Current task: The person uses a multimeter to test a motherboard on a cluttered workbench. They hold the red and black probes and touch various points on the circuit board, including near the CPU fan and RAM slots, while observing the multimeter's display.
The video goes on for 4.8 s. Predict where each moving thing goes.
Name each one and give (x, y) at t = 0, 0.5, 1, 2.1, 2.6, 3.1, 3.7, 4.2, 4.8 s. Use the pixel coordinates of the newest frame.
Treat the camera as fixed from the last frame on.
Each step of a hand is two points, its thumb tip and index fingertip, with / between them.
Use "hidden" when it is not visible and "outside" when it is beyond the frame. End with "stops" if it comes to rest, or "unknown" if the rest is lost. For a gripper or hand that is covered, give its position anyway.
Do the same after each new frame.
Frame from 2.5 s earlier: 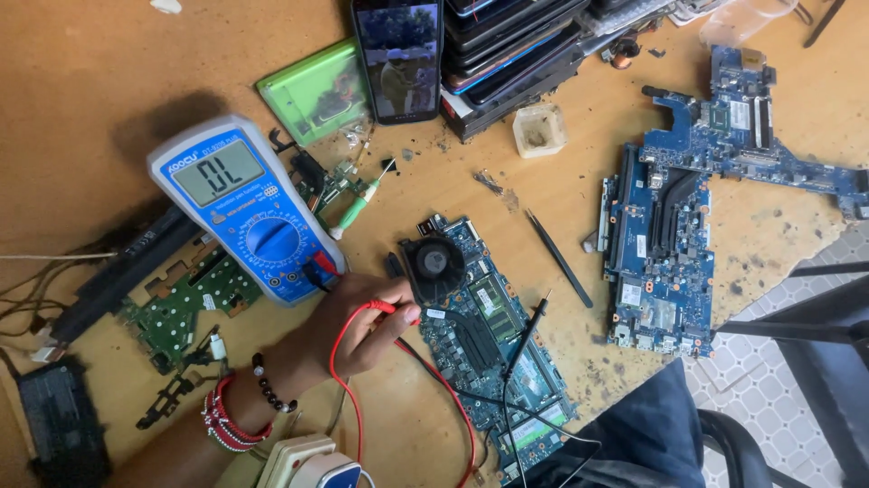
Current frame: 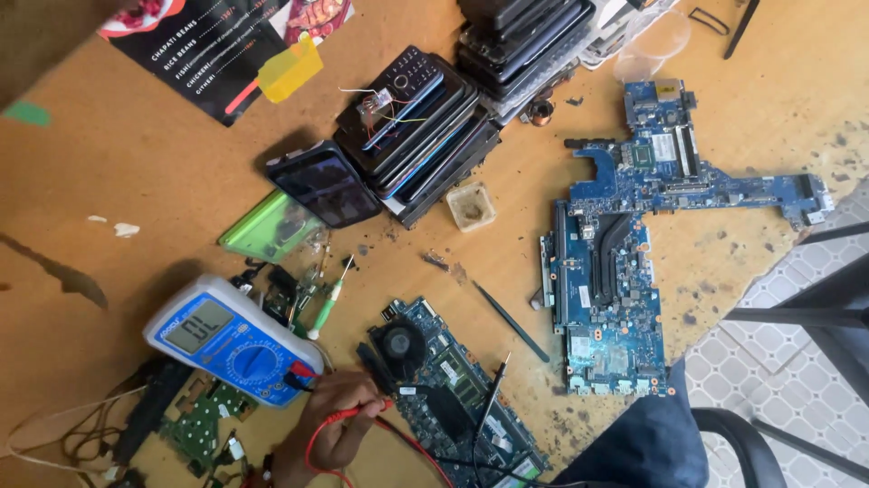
red multimeter probe: (372, 405) (366, 407) (367, 410) (370, 416) (369, 413) (364, 423) stops
left hand: (380, 400)/(362, 422) (377, 400)/(368, 419) (371, 406)/(370, 420) (380, 410)/(368, 430) (377, 408)/(370, 422) (372, 419)/(362, 436) (373, 416)/(366, 430) (373, 415)/(362, 425) (373, 424)/(365, 430)

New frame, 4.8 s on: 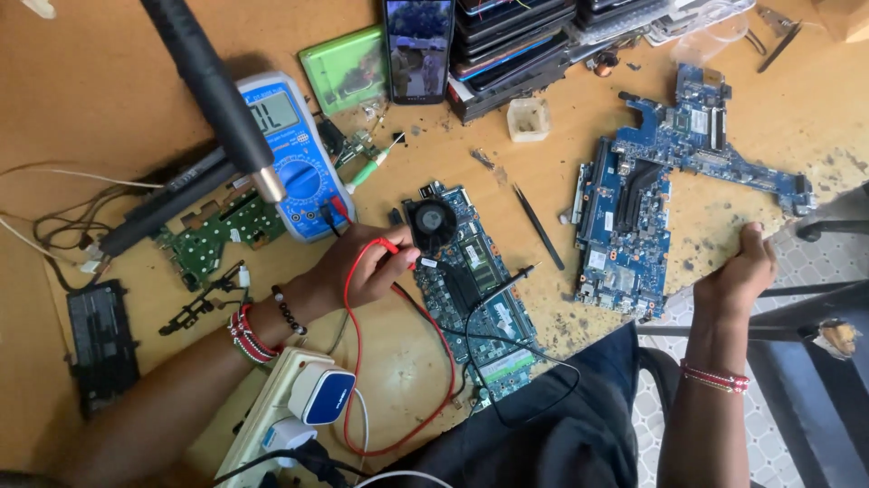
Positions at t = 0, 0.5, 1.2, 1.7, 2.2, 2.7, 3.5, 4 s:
black multimeter probe: (504, 286) (504, 286) (504, 287) (517, 278) (502, 278) (484, 252) (491, 236) (522, 208)
right hand: (749, 228)/(749, 249) (801, 264)/(803, 265) (532, 267)/(513, 264) (517, 242)/(496, 245) (466, 261)/(456, 244) (445, 244)/(446, 234) (457, 231)/(461, 224) (491, 208)/(485, 210)

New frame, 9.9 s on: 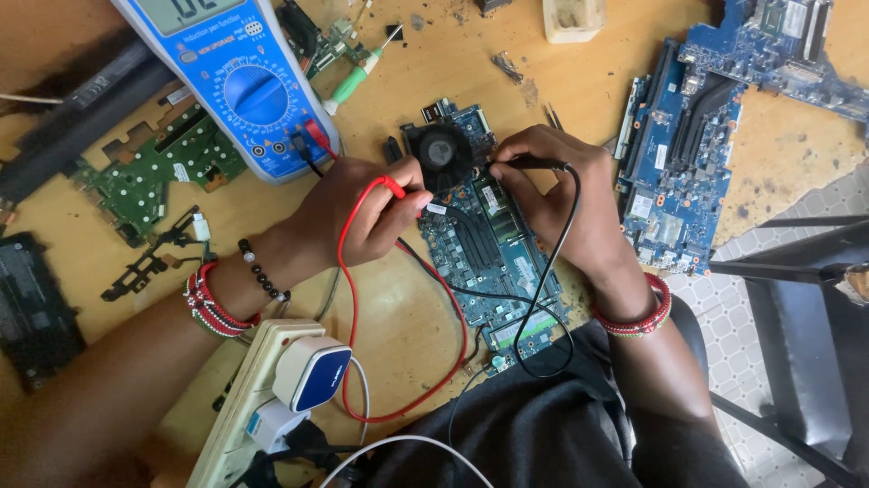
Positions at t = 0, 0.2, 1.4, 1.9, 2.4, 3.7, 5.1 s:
black multimeter probe: (530, 163) (531, 162) (537, 165) (536, 166) (538, 162) (583, 205) (577, 202)
right hand: (489, 165)/(498, 166) (490, 164)/(497, 163) (499, 171)/(506, 159) (502, 167)/(505, 159) (504, 164)/(506, 157) (543, 196)/(548, 182) (550, 197)/(550, 184)

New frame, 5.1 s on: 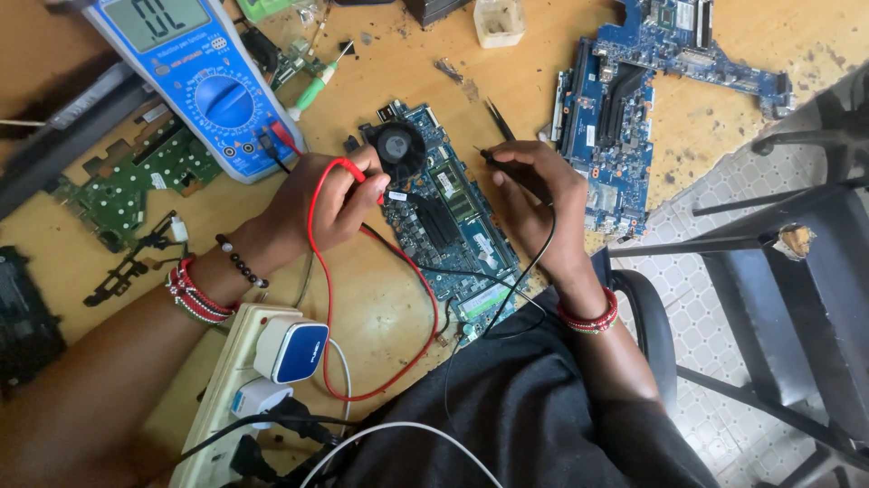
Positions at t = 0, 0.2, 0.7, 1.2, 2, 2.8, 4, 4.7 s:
right hand: (494, 172)/(492, 160) (494, 172)/(493, 161) (489, 174)/(491, 164) (495, 173)/(492, 164) (495, 184)/(488, 185) stops

